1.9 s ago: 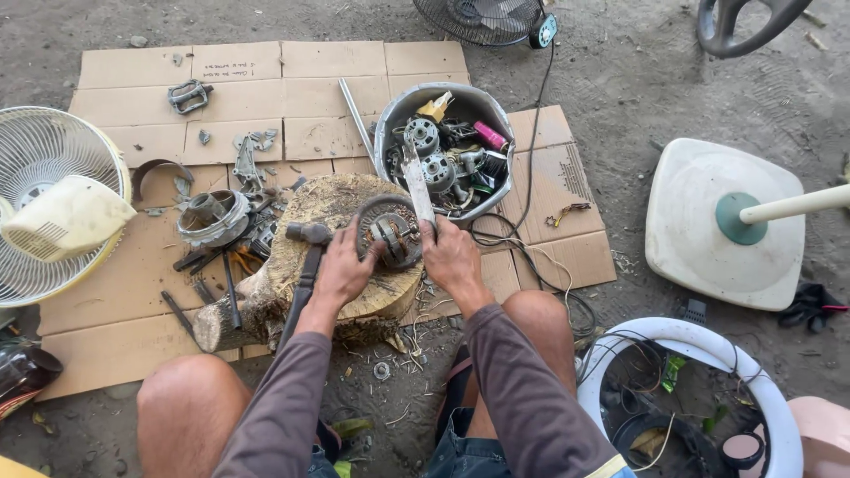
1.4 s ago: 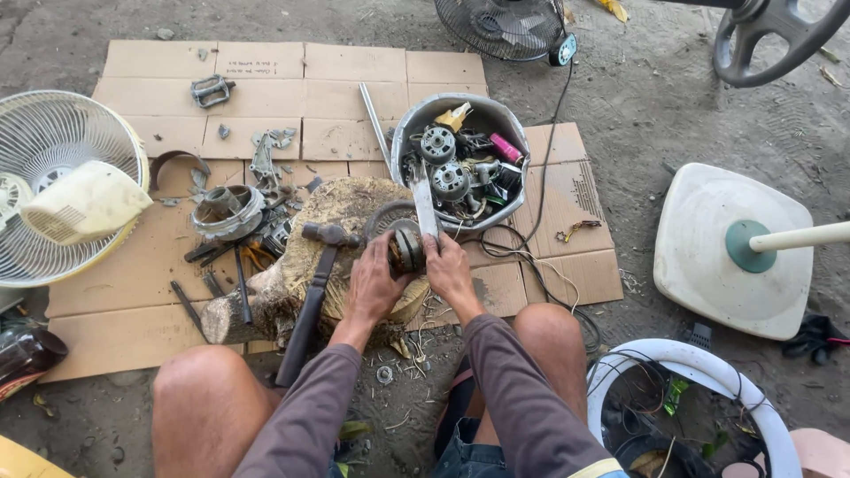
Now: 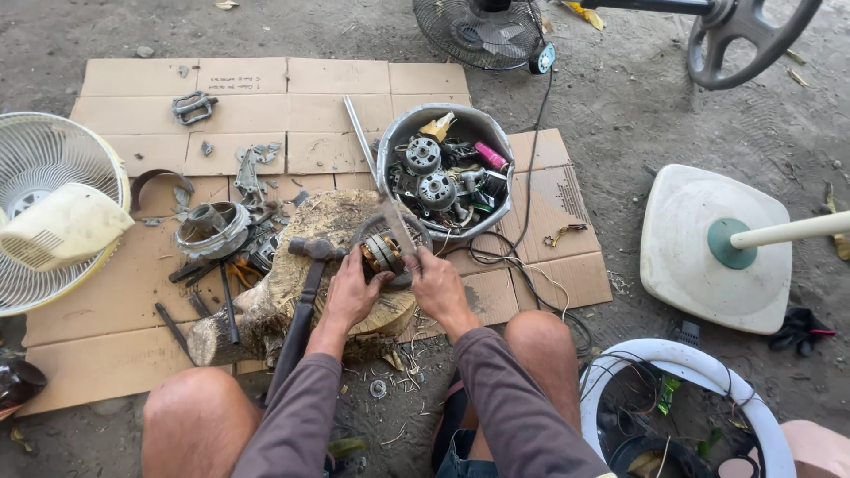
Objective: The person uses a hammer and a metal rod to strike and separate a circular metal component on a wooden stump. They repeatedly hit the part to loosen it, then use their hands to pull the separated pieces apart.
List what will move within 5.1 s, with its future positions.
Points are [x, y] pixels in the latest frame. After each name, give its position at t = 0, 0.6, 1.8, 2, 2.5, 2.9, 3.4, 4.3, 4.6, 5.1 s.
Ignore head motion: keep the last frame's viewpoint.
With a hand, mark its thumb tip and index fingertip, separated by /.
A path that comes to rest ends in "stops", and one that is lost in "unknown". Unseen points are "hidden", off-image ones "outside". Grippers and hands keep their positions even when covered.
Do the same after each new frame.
hammer with dark handle: [305, 297] [305, 297] [316, 266] [327, 244] [370, 250] [341, 260] [357, 275] [297, 306] stops
flat steel knife: [400, 230] [399, 242] [380, 238] [383, 243] [385, 239] [386, 236] [387, 245] [418, 203] [411, 220] [384, 233]
left hand: [392, 274]/[361, 247] [395, 286]/[373, 248] [327, 285]/[321, 296] [340, 266]/[335, 270] [374, 270]/[362, 276] [347, 290]/[346, 293] [363, 293]/[358, 303] [376, 281]/[344, 248] [397, 269]/[360, 238] [398, 273]/[367, 245]
right hand: [408, 259]/[410, 262] [408, 271]/[411, 265] [410, 273]/[412, 266] [410, 271]/[411, 264] [412, 269]/[411, 254] [399, 275]/[413, 273] [396, 271]/[408, 274] [419, 238]/[421, 250] [416, 243]/[421, 257] [400, 268]/[408, 273]

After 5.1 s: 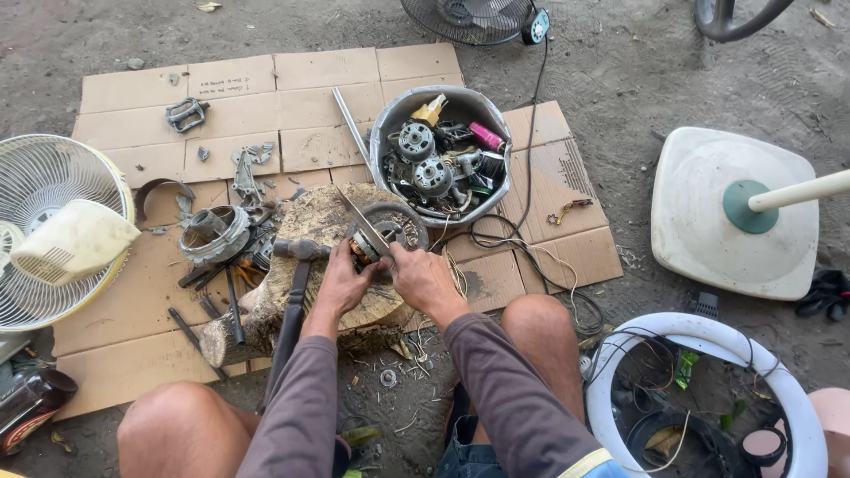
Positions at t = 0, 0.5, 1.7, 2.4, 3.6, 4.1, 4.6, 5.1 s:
hammer with dark handle: [294, 300] [294, 300] [349, 273] [296, 276] [298, 308] stops
flat steel knife: [367, 226] [370, 237] [386, 244] [373, 242] [386, 223] [395, 231] [391, 232] [378, 239]
left hand: [387, 265]/[355, 239] [377, 271]/[353, 239] [354, 288]/[346, 295] [310, 288]/[308, 295] [386, 278]/[361, 249] [387, 275]/[358, 234] [387, 279]/[365, 237] [393, 279]/[361, 239]
right hand: [387, 260]/[396, 264] [405, 270]/[403, 271] [401, 274]/[400, 274] [403, 284]/[403, 275] [384, 259]/[384, 260] [398, 262]/[397, 267] [396, 262]/[396, 268] [392, 274]/[403, 274]

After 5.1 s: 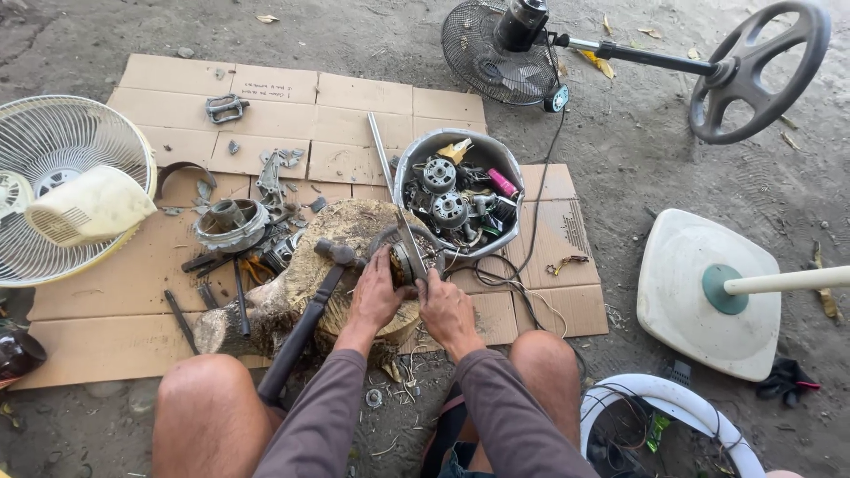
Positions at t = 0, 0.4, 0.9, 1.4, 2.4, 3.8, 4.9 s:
hammer with dark handle: [316, 301] [316, 301] [317, 294] [367, 245] [335, 267] [327, 281] [327, 281]
flat steel knife: [410, 248] [403, 246] [402, 246] [438, 254] [415, 246] [429, 246] [305, 256]
round motor stator with copper windings: [401, 264] [403, 266] [404, 263] [404, 263] [404, 263] [414, 274] [423, 265]
left hand: [413, 289]/[389, 246] [408, 291]/[391, 248] [333, 300]/[310, 290] [359, 269]/[353, 269] [333, 289]/[319, 285] [380, 308]/[368, 261] [314, 273]/[305, 258]
right hand: [419, 283]/[426, 285] [417, 286]/[425, 282] [411, 283]/[423, 277] [419, 273]/[421, 272] [414, 278]/[426, 285] [428, 268]/[425, 277] [416, 263]/[436, 254]

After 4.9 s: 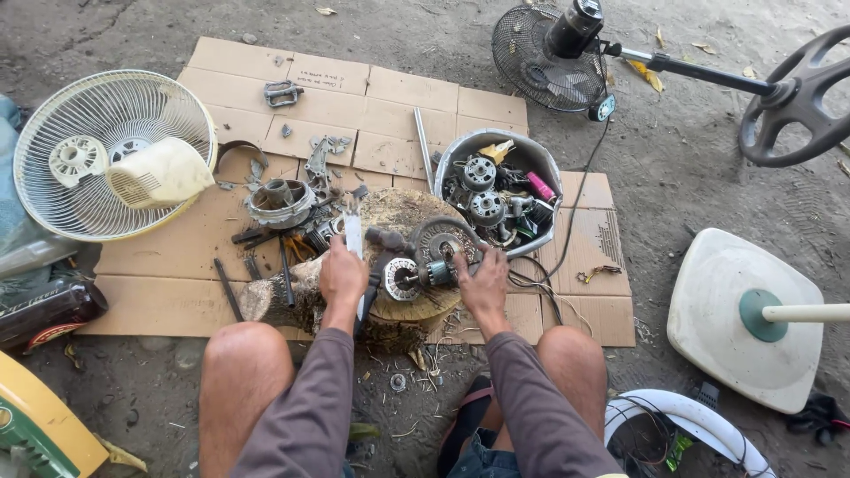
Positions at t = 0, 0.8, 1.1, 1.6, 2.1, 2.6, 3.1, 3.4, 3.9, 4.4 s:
flat steel knife: [353, 238] [347, 273] stops
round motor stator with copper windings: [462, 258] [500, 258] [494, 258] [474, 260] [465, 262] [459, 269] [454, 264] [451, 256] [475, 245] [471, 261]
stator ring half with copper coil: [401, 279] [405, 280] [408, 272] [403, 261] [350, 254] [391, 270] [382, 254] [429, 256] [423, 241] [446, 257]
left hand: [356, 256]/[348, 241] [412, 308]/[394, 257] [411, 297]/[396, 251] [386, 283]/[394, 241] [364, 283]/[359, 236] [398, 301]/[380, 259] [407, 280]/[368, 243] [448, 286]/[425, 230] [439, 270]/[404, 211] [468, 280]/[441, 227]
right hand: [455, 255]/[475, 249] [506, 253]/[504, 257] [518, 244]/[506, 249] [490, 246]/[481, 258] [495, 251]/[479, 258] [484, 250]/[473, 258] [486, 253]/[470, 260] [495, 236]/[467, 239] [516, 234]/[484, 226] [510, 237]/[478, 236]

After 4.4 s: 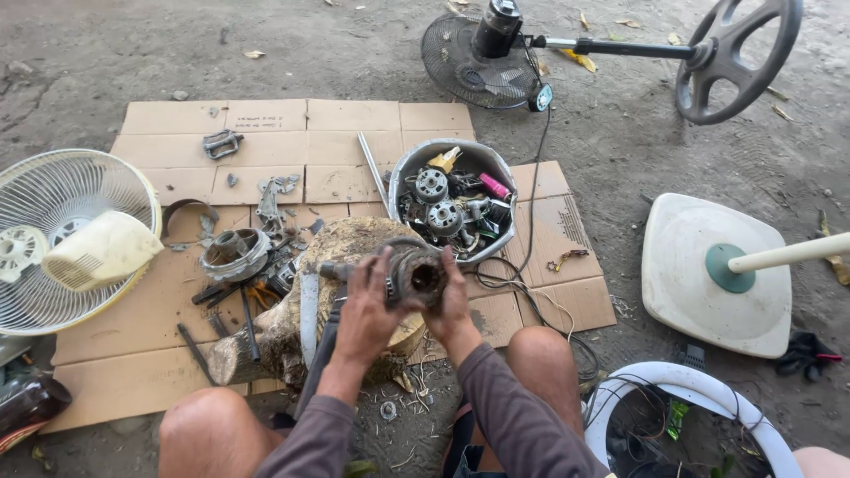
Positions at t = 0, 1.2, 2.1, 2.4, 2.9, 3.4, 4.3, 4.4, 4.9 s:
flat steel knife: [308, 313] [308, 313] [308, 313] [308, 313] [308, 313] [308, 313] [305, 306] [307, 304] [292, 288]
round motor stator with copper windings: [422, 278] [532, 253] [400, 292] [426, 295] [420, 297] [440, 285] [411, 303] [408, 305] [392, 314]
stator ring half with copper coil: [397, 278] [515, 257] [359, 304] [386, 298] [390, 293] [359, 320] [338, 338] stops
left hand: [421, 298]/[387, 249] [460, 232]/[441, 231] [408, 316]/[382, 292] [406, 320]/[406, 303] [404, 318]/[399, 302] [367, 334]/[363, 335] [336, 336]/[299, 333] [334, 331]/[305, 335] [299, 321]/[294, 323]
right hand: [457, 247]/[428, 251] [571, 237]/[546, 236] [422, 266]/[388, 284] [464, 253]/[410, 254] [433, 268]/[414, 271] [448, 257]/[440, 258] [387, 314]/[390, 290] [381, 318]/[383, 295] [373, 292]/[377, 280]

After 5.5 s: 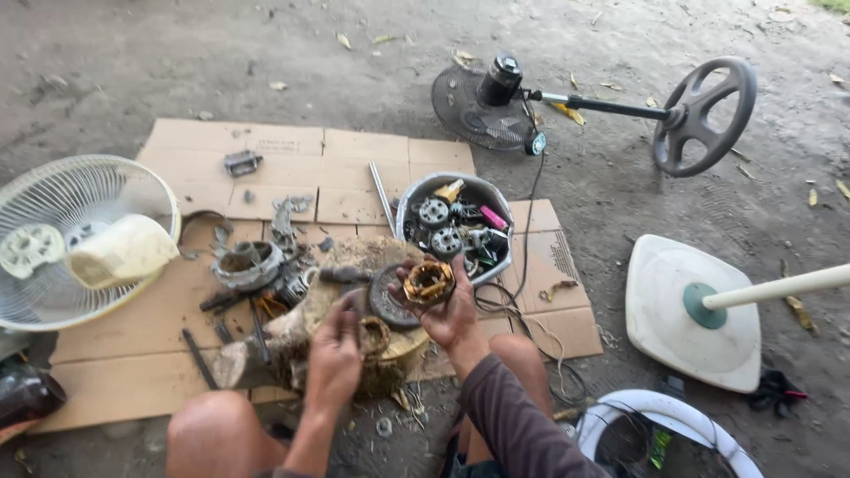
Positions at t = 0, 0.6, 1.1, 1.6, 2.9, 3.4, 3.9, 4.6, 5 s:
flat steel knife: [356, 303] [404, 331] [413, 313] [413, 320] hidden hidden hidden [427, 256] [423, 266]
round motor stator with copper windings: [429, 283] [420, 294] [422, 295] [426, 288] hidden hidden [424, 251] [435, 236] [426, 249]
left hand: [351, 316]/[357, 289] [413, 337]/[410, 323] [425, 327]/[418, 315] [420, 336]/[410, 306] unknown
right hand: [462, 256]/[431, 256] [436, 282]/[430, 270] [443, 284]/[425, 279] [447, 277]/[435, 266] unknown

